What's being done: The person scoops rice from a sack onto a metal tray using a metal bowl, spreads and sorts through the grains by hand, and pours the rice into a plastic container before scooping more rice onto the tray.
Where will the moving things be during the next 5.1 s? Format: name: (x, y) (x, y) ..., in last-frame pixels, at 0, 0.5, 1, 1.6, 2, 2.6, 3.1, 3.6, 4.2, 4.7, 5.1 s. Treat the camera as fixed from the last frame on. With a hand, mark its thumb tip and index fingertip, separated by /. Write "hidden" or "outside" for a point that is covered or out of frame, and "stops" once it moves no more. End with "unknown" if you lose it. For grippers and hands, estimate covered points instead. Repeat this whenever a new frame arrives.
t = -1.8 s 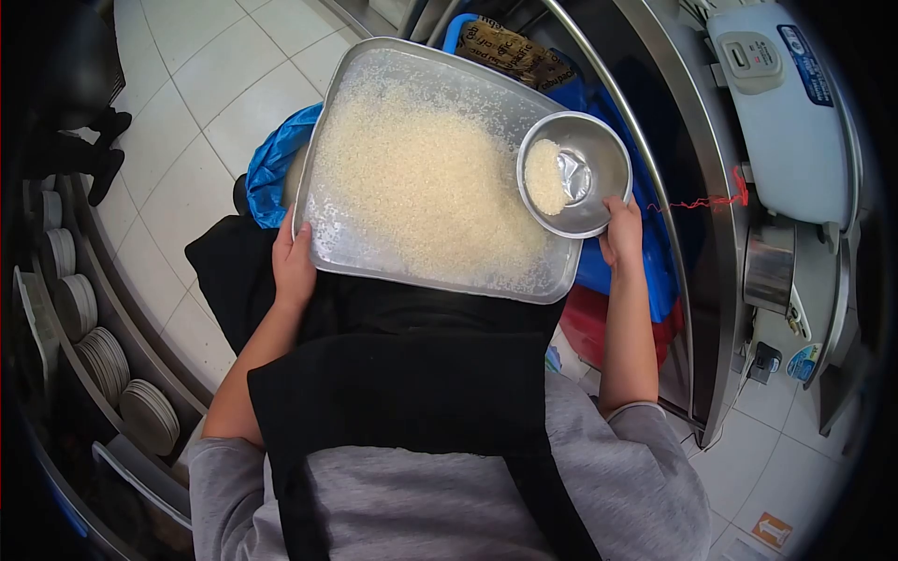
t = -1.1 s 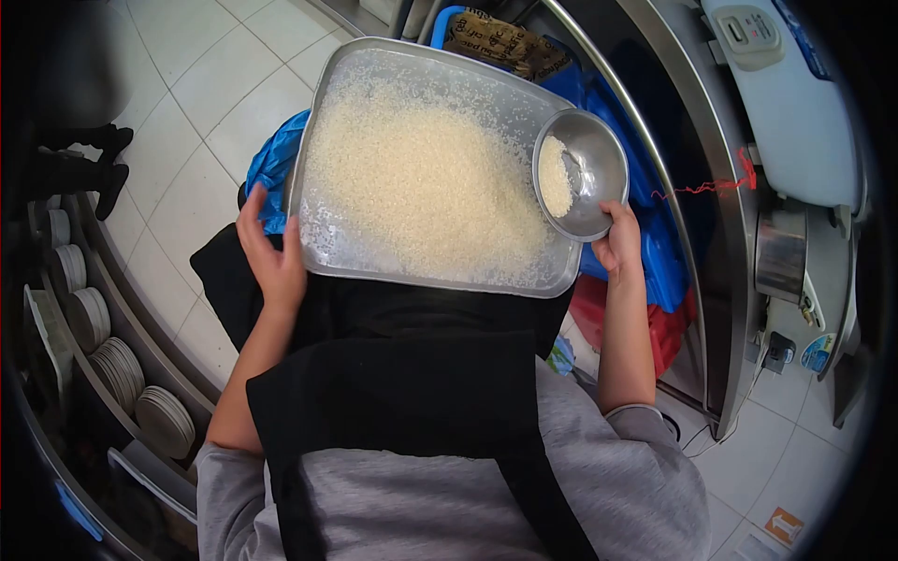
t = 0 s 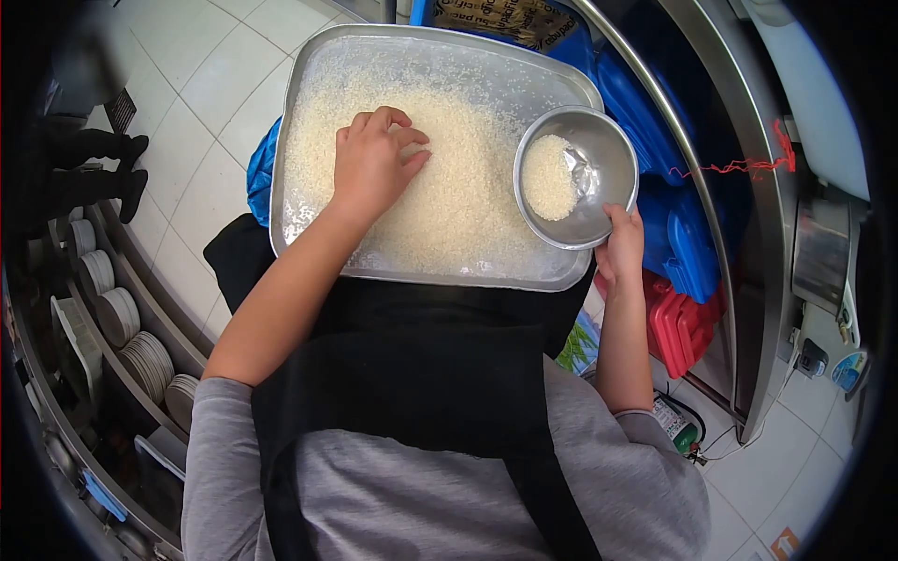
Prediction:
round steel bowl: (577, 177) (572, 178) (570, 176) (565, 178) (565, 178) (562, 179) (561, 177) (559, 179) (562, 185) (561, 183) (576, 154)
left hand: (420, 154)/(420, 142) (418, 145)/(417, 142) (403, 145)/(420, 145) (400, 144)/(414, 144) (398, 152)/(406, 150) (393, 154)/(402, 152) (400, 175)/(399, 171) (597, 54)/(591, 43) (736, 15)/(730, 10) (638, 32)/(641, 26) (301, 202)/(306, 190)
right hand: (607, 205)/(604, 184) (604, 205)/(601, 185) (601, 203)/(599, 183) (598, 203)/(596, 184) (597, 203)/(595, 184) (596, 204)/(593, 185) (598, 203)/(597, 181) (597, 206)/(596, 178) (599, 213)/(601, 184) (600, 215)/(602, 191) (618, 189)/(623, 155)

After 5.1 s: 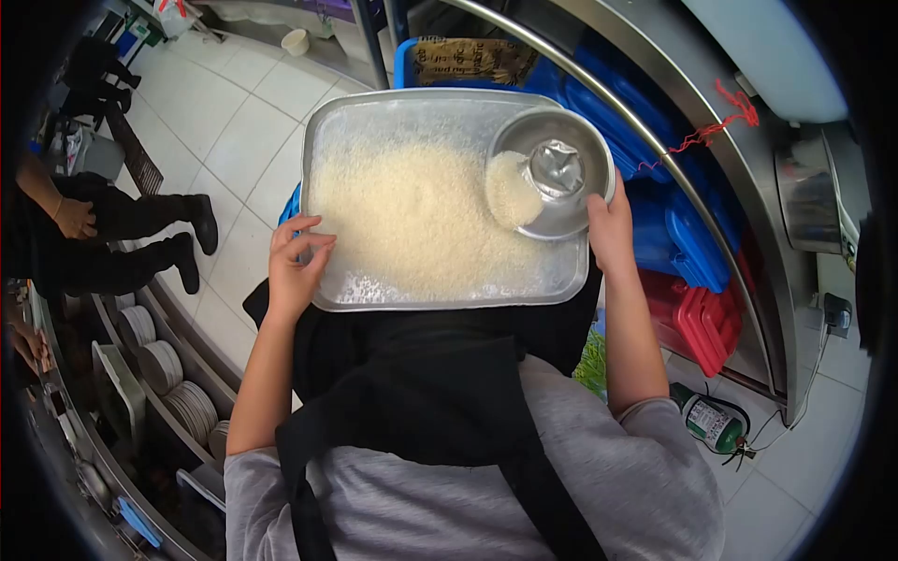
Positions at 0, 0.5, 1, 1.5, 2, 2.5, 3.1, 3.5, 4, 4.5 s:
rectangular metal tray: (446, 199) (446, 199) (443, 198) (440, 197) (444, 197) (423, 206) (417, 132) (462, 141) (542, 138) (472, 139)
round steel bowl: (550, 174) (535, 163) (537, 153) (529, 144) (535, 129) (662, 4) outside (650, 1) stops
left hand: (329, 248)/(332, 238) (320, 266)/(315, 247) (312, 271)/(307, 253) (308, 272)/(306, 253) (298, 219)/(313, 210) (285, 233)/(298, 231) (331, 115)/(340, 94) (452, 131)/(438, 96) (497, 193)/(517, 142) (400, 160)/(422, 94)
right hand: (592, 196)/(592, 164) (579, 184)/(581, 150) (581, 176)/(582, 141) (579, 171)/(584, 121) (589, 164)/(599, 118) (712, 34)/(707, 16) (700, 19)/(691, 3) (709, 28)/(701, 10) stops

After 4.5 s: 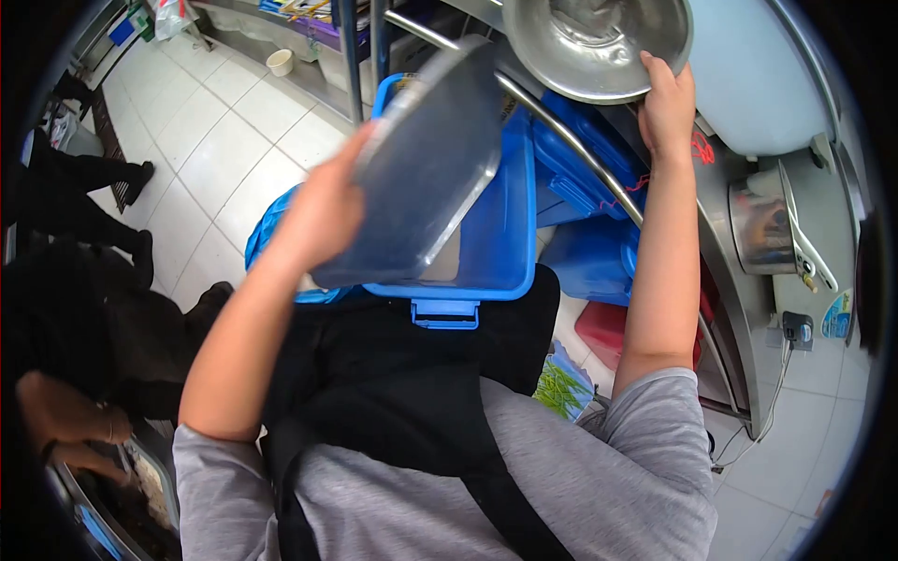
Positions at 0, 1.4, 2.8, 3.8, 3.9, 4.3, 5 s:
rectangular metal tray: (418, 171) (400, 204) stops
round steel bowl: (598, 29) (258, 201) (298, 248) (244, 236) (249, 223) (373, 206) (473, 159)
left hand: (339, 190)/(363, 129) (233, 229)/(235, 216) (272, 252)/(271, 237) (206, 239)/(223, 240) (210, 226)/(229, 227) (319, 195)/(341, 198) (295, 259)/(277, 216)
right hand: (647, 52)/(641, 38) (292, 199)/(304, 179) (438, 177)/(434, 165) (444, 177)/(439, 165) (440, 184)/(432, 171) (423, 193)/(406, 192) (514, 160)/(493, 155)

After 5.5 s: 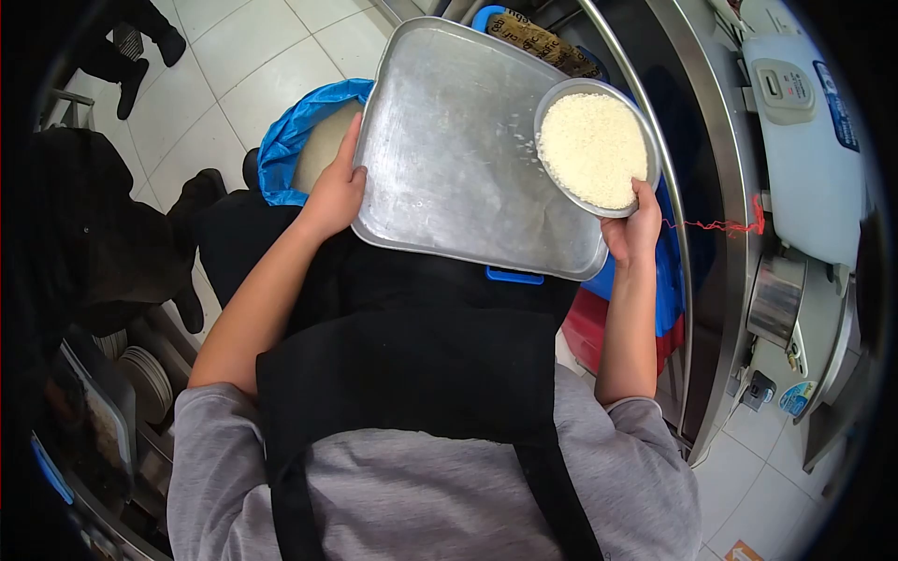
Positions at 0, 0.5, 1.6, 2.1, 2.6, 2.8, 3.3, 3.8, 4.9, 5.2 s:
round steel bowl: (596, 147) (593, 155) (630, 221) (635, 218) (640, 201) (639, 195) (629, 177) (621, 175) (625, 174) (634, 182)
left hand: (362, 167)/(359, 112) (370, 160)/(351, 115) (214, 230)/(261, 204) (250, 176)/(280, 161) (217, 194)/(251, 170) (220, 188)/(255, 163) (403, 161)/(410, 140) (386, 177)/(398, 151) (462, 182)/(470, 126) (457, 128)/(465, 78)
right hand: (634, 178)/(614, 160) (619, 186)/(601, 170) (645, 252)/(636, 236) (653, 253)/(643, 238) (659, 237)/(650, 220) (659, 230)/(650, 212) (647, 213)/(635, 197) (645, 212)/(634, 198) (650, 211)/(642, 195) (653, 218)/(642, 202)

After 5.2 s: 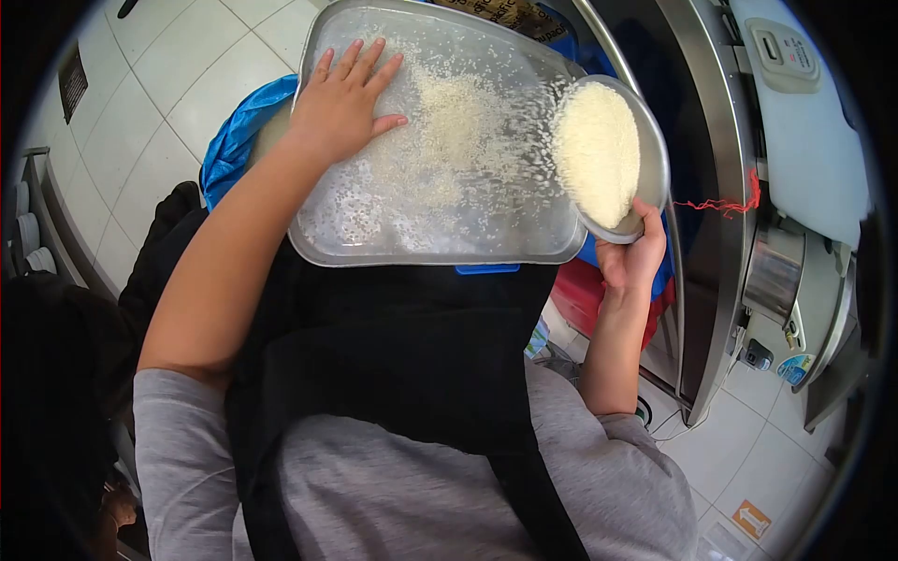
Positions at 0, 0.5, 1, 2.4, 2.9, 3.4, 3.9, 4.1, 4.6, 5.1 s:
left hand: (400, 118)/(401, 59) (421, 215)/(443, 165) (362, 205)/(367, 153) unknown

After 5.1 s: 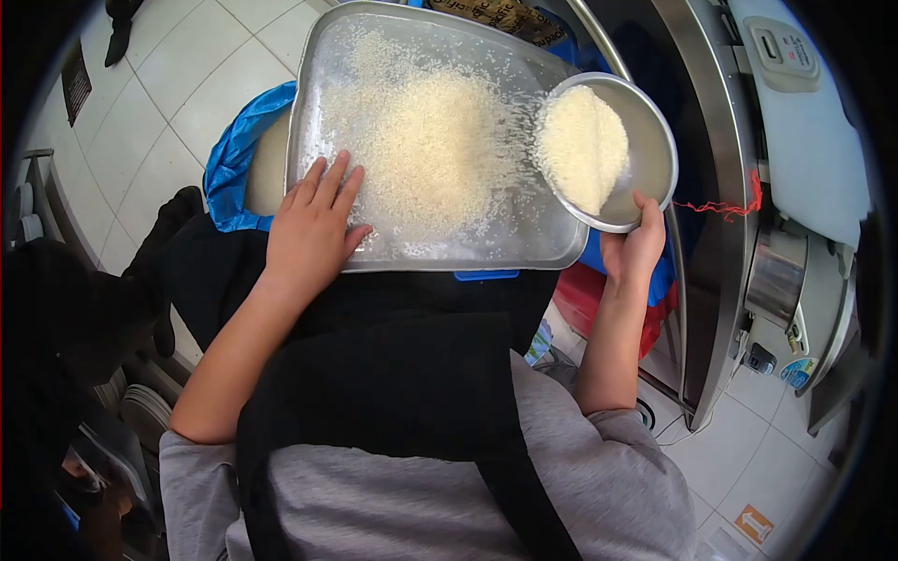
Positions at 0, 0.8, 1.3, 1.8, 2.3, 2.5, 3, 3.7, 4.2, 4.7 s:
round steel bowl: (608, 151) (610, 155) (609, 155) (613, 153) (608, 149) (616, 147) (616, 142) (614, 136) stops
right hand: (640, 194)/(633, 175) (645, 194)/(642, 177) (646, 195)/(643, 176) (649, 192)/(644, 174) (646, 190)/(643, 172) (651, 190)/(652, 172) unknown

